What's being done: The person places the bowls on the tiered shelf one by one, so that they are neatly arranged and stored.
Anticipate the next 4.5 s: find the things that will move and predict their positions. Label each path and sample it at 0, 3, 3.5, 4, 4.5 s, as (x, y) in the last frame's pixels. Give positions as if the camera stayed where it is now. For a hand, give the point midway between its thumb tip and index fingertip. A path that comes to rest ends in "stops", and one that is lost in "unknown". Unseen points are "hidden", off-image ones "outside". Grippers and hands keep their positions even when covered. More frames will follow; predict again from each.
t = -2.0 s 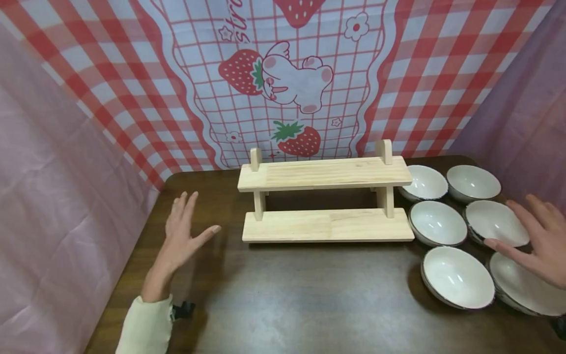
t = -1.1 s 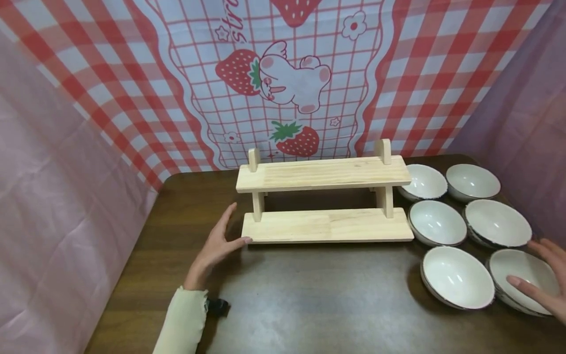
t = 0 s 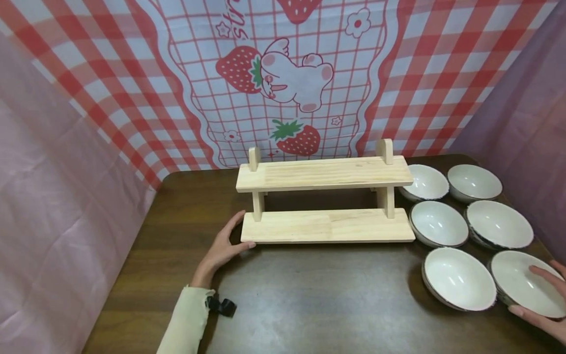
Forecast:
white ceramic bowl with dark rim: (529, 284) (518, 235) (488, 212) (455, 189) (421, 176)
right hand: (524, 278) (520, 232) (492, 209) (460, 191) (424, 178)

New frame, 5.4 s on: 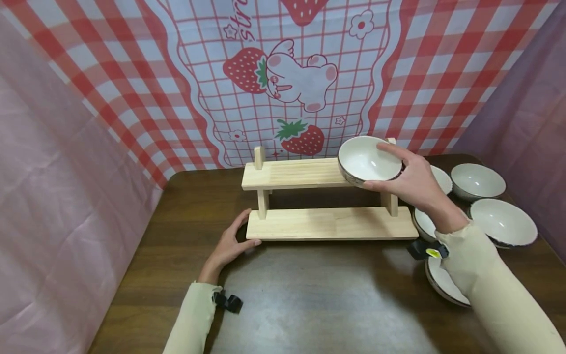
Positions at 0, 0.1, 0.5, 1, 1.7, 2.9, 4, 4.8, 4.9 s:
white ceramic bowl with dark rim: (370, 162) (365, 162) (343, 160) (318, 160) (293, 161) (276, 163) stops
right hand: (373, 163) (368, 162) (347, 160) (325, 161) (300, 163) (284, 164) (280, 161) (284, 160) (286, 160)

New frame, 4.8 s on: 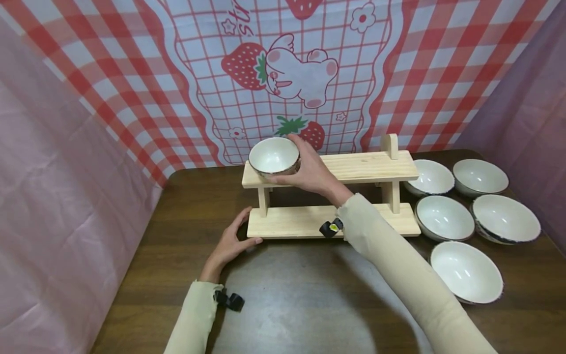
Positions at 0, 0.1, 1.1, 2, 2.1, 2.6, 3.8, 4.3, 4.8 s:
right hand: (285, 157) (286, 157) (318, 163) (350, 178) (358, 181) (383, 197) (452, 237) (463, 247) (466, 259)

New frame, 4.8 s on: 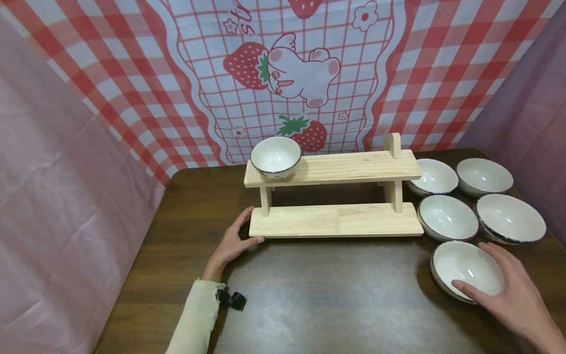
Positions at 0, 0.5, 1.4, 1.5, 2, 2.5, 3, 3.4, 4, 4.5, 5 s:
white ceramic bowl with dark rim: (467, 271) (467, 272) (468, 272) (468, 273) (468, 272) (468, 271) (469, 268) (467, 261) (458, 241) (447, 225) (437, 210)
right hand: (470, 259) (467, 271) (473, 272) (472, 272) (472, 273) (474, 272) (474, 269) (473, 262) (462, 243) (452, 227) (441, 212)

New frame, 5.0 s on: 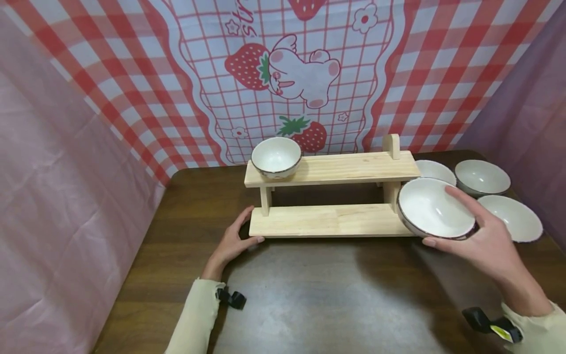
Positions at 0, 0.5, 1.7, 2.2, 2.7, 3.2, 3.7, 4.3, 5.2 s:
white ceramic bowl with dark rim: (435, 209) (418, 193) (383, 165) (366, 160) (353, 157) (342, 155) (335, 155) (330, 156) (329, 154)
right hand: (439, 211) (422, 194) (388, 165) (371, 158) (358, 155) (347, 153) (341, 154) (336, 154) (335, 153)

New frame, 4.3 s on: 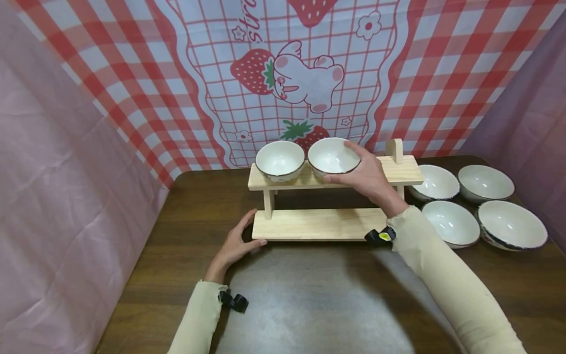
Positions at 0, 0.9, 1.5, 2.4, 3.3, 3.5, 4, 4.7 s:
right hand: (339, 158) (339, 157) (351, 150) (378, 157) (411, 171) (421, 175) (445, 184) (470, 194)

